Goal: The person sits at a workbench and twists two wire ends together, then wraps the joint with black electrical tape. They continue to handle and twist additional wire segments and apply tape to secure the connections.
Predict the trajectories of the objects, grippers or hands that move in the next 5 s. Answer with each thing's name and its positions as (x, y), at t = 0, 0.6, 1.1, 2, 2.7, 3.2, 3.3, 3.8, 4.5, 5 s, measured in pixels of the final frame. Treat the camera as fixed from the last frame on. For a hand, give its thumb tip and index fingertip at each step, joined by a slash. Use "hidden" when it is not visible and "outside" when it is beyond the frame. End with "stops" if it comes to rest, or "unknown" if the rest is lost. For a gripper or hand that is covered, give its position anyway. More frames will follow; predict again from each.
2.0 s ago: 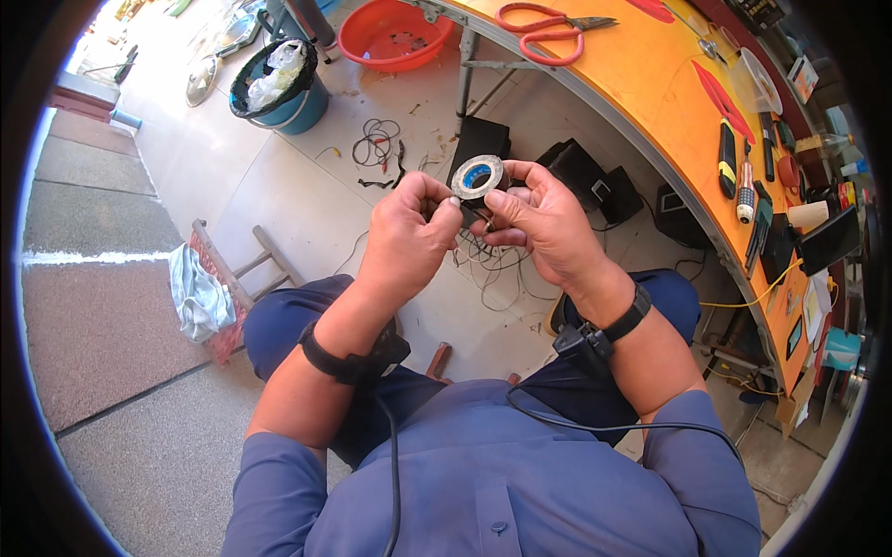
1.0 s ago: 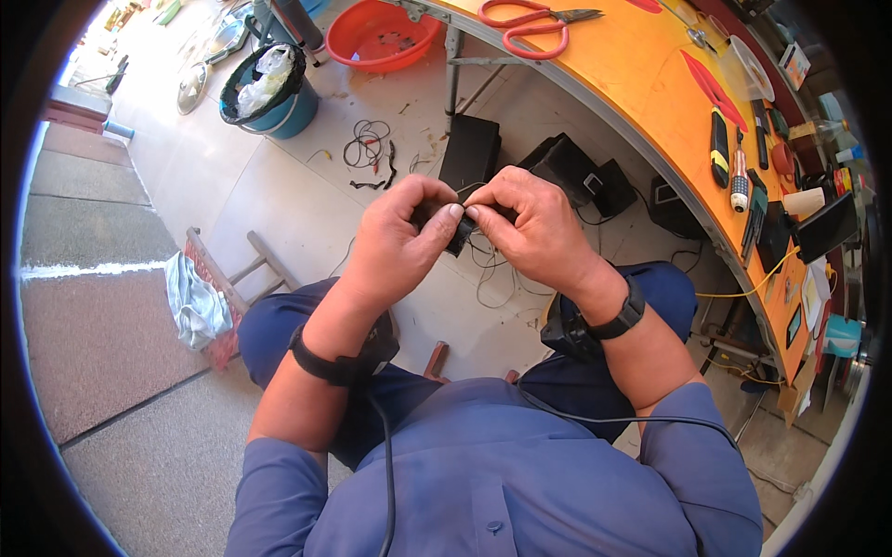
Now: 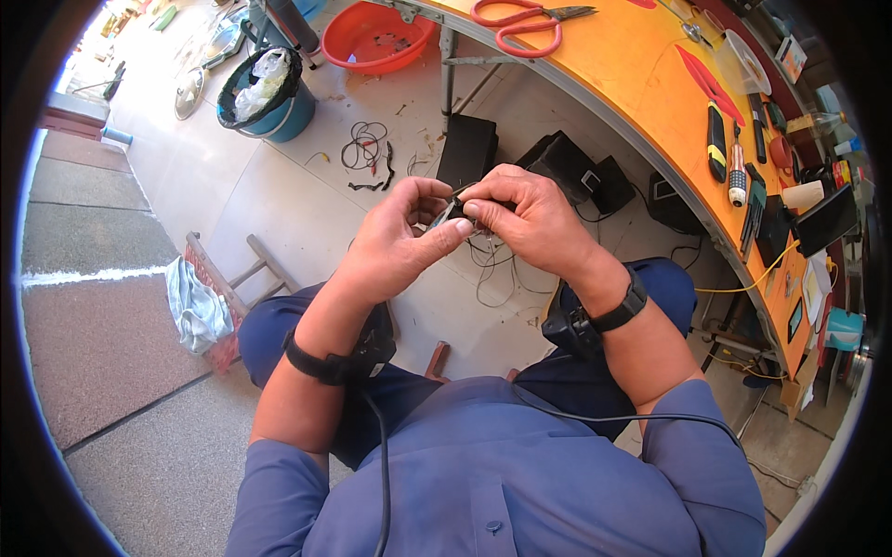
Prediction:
roll of black electrical tape: (443, 219) (447, 219) (447, 219) (444, 212) (454, 181) (430, 205) (429, 206) (428, 216) (449, 183) (440, 192)
thin beige wires with taped joint: (461, 205) (463, 200) (462, 199) (464, 204) (459, 225) (461, 212) (460, 209) (462, 197) (456, 222) (463, 211)
left hand: (466, 225)/(446, 195) (465, 229)/(445, 207) (459, 228)/(443, 212) (444, 217)/(440, 237) (441, 217)/(453, 187) (449, 227)/(431, 219) (448, 225)/(428, 216) (450, 228)/(442, 193) (410, 181)/(431, 176) (451, 222)/(449, 167)
right hand: (468, 208)/(464, 203) (466, 201)/(469, 204) (466, 198)/(464, 204) (468, 206)/(463, 207) (459, 226)/(463, 233) (468, 216)/(474, 216) (469, 211)/(476, 208) (476, 197)/(484, 197) (468, 220)/(467, 217) (471, 211)/(466, 223)

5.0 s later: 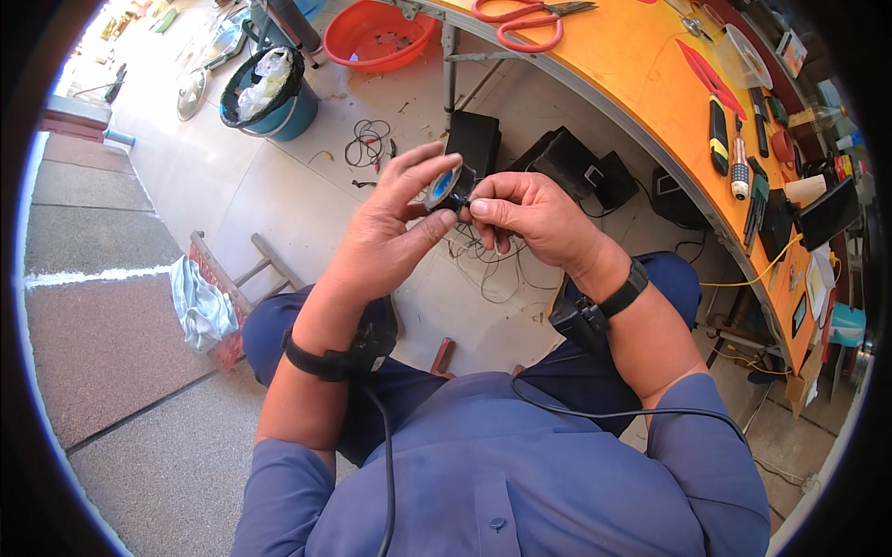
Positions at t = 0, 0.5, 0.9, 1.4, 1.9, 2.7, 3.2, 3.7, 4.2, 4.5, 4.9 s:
roll of black electrical tape: (445, 187) (437, 205) (438, 214) hidden hidden hidden hidden hidden outside stops
thin beige wires with taped joint: (467, 205) (465, 204) (457, 204) (467, 211) (463, 235) (467, 262) (485, 244) (502, 204) (535, 155) (530, 165) (507, 173)
left hand: (456, 215)/(453, 161) (467, 227)/(447, 177) (459, 217)/(453, 206) (454, 223)/(455, 227) (457, 245)/(455, 245) (454, 338)/(453, 332) (360, 245)/(352, 242) outside outside (491, 173)/(486, 145) (503, 190)/(497, 175)
right hand: (475, 205)/(470, 217) (474, 204)/(466, 187) (467, 206)/(472, 200) (473, 202)/(473, 205) (468, 236)/(475, 231) (470, 325)/(476, 323) (495, 260)/(499, 269) (511, 202)/(494, 204) (541, 157)/(519, 138) (540, 148)/(522, 142) (523, 144)/(510, 139)

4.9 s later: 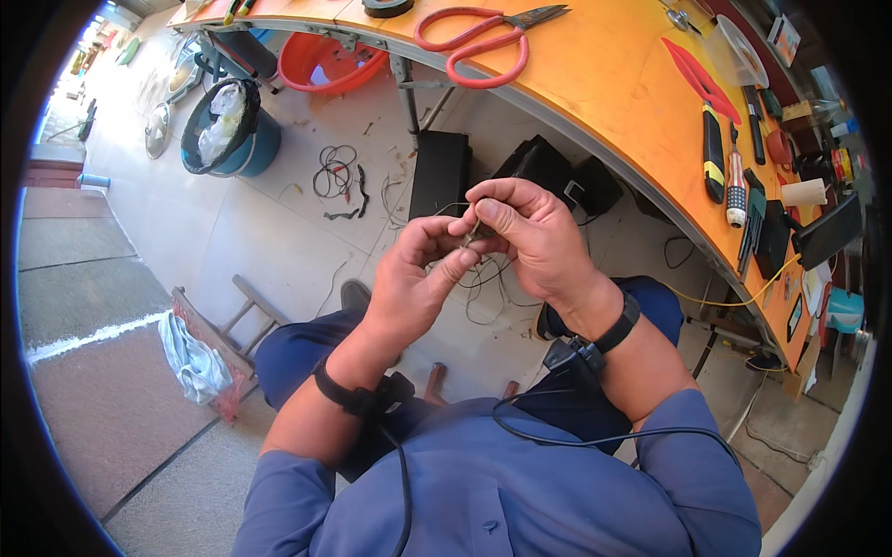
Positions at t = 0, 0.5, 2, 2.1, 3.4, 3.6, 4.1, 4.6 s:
thin beige wires with taped joint: (471, 234) (462, 233) (459, 233) (460, 232) (457, 217) (457, 217) (469, 216) (475, 218)
left hand: (469, 252)/(462, 231) (452, 244)/(452, 238) (459, 246)/(462, 244) (460, 246)/(463, 245) (428, 226)/(434, 223) (430, 228)/(432, 221) (443, 245)/(445, 234) (418, 230)/(425, 220)
right hand: (487, 201)/(471, 195) (477, 196)/(465, 194) (457, 216)/(450, 215) (458, 215)/(450, 215) (475, 202)/(463, 202) (478, 198)/(463, 197) (486, 190)/(476, 191) (485, 200)/(472, 205)

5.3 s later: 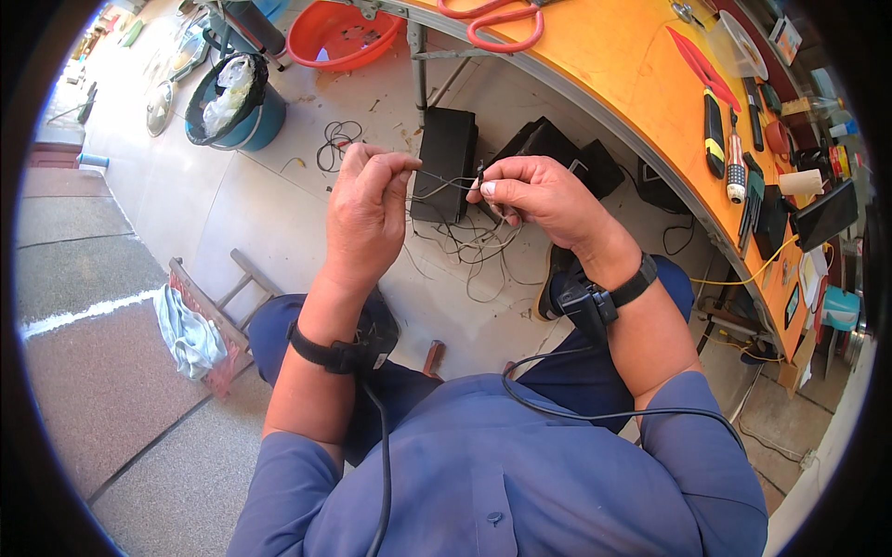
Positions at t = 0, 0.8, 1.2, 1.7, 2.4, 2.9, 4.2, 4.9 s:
thin beige wires with taped joint: (479, 181) (492, 178) (498, 177) (497, 174) (495, 179) (497, 178) (457, 193) (434, 194)
left hand: (406, 168)/(413, 164) (364, 173)/(367, 164) (373, 189)/(371, 179) (368, 183)/(367, 178) (367, 179)/(364, 178) (366, 181)/(365, 179) (235, 355)/(237, 354) (207, 265)/(214, 268)
right hand: (484, 187)/(474, 194) (501, 176)/(488, 182) (505, 170)/(496, 175) (503, 168)/(501, 173) (497, 178)/(501, 183) (499, 176)/(501, 182) (462, 181)/(461, 186) (440, 195)/(433, 195)

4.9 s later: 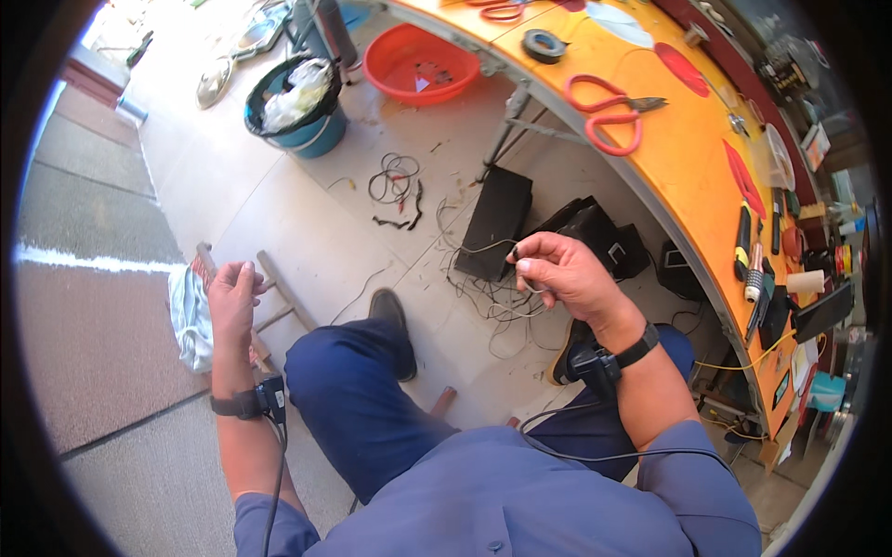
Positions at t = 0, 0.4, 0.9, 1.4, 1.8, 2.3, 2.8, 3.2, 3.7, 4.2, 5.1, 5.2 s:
thin beige wires with taped joint: (514, 260) (528, 276) (564, 253) (568, 255) (562, 259) (566, 262) (564, 264) (563, 259) (567, 251) (562, 260) (549, 282) (551, 279)
left hand: (248, 263)/(253, 268) (341, 157)/(339, 165) (553, 244)/(560, 227) (553, 256)/(555, 250) (548, 256)/(546, 250) (551, 260)/(553, 258) (557, 268)/(559, 259) (553, 260)/(554, 254) (546, 251)/(545, 252) (551, 256)/(551, 254) (516, 285)/(516, 275) (495, 275)/(494, 264)
right hand: (521, 262)/(512, 260) (534, 281)/(525, 278) (575, 252)/(563, 248) (577, 256)/(569, 246) (567, 267)/(564, 256) (568, 265)/(565, 258) (567, 269)/(561, 262) (570, 262)/(562, 257) (579, 246)/(564, 243) (565, 267)/(562, 255) (554, 288)/(552, 278) (555, 288)/(552, 279)

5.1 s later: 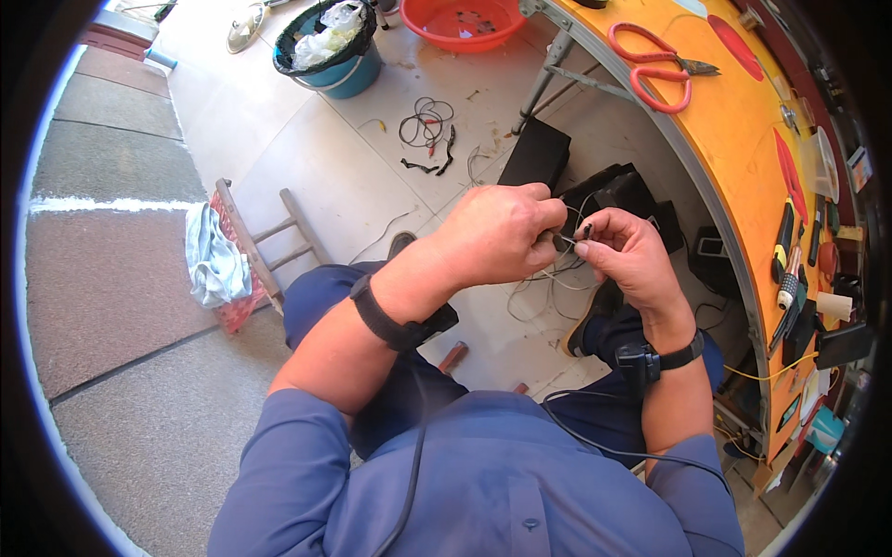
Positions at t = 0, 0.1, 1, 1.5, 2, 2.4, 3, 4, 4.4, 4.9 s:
thin beige wires with taped joint: (576, 241) (578, 239) (535, 221) (531, 210) (520, 195) (525, 197) (590, 199) (592, 192) (597, 199) (608, 202)
short black wire piece: (382, 234) (382, 234) (382, 234) (404, 226) (401, 218) (384, 218) (395, 181) (539, 226) (543, 231) (519, 209)
left hand: (540, 240)/(541, 228) (518, 225)/(518, 213) (376, 250)/(377, 240) (392, 245)/(397, 239) (394, 233)/(395, 227) (389, 198)/(386, 195) (401, 115)/(409, 124) (535, 161)/(547, 162) (534, 161)/(545, 160) (495, 142)/(511, 142)
right hand: (581, 249)/(580, 237) (581, 249)/(580, 239) (535, 225)/(536, 218) (528, 213)/(531, 209) (518, 197)/(521, 194) (525, 199)/(528, 196) (597, 200)/(592, 194) (598, 192)/(589, 189) (600, 198)/(592, 192) (600, 203)/(593, 195)

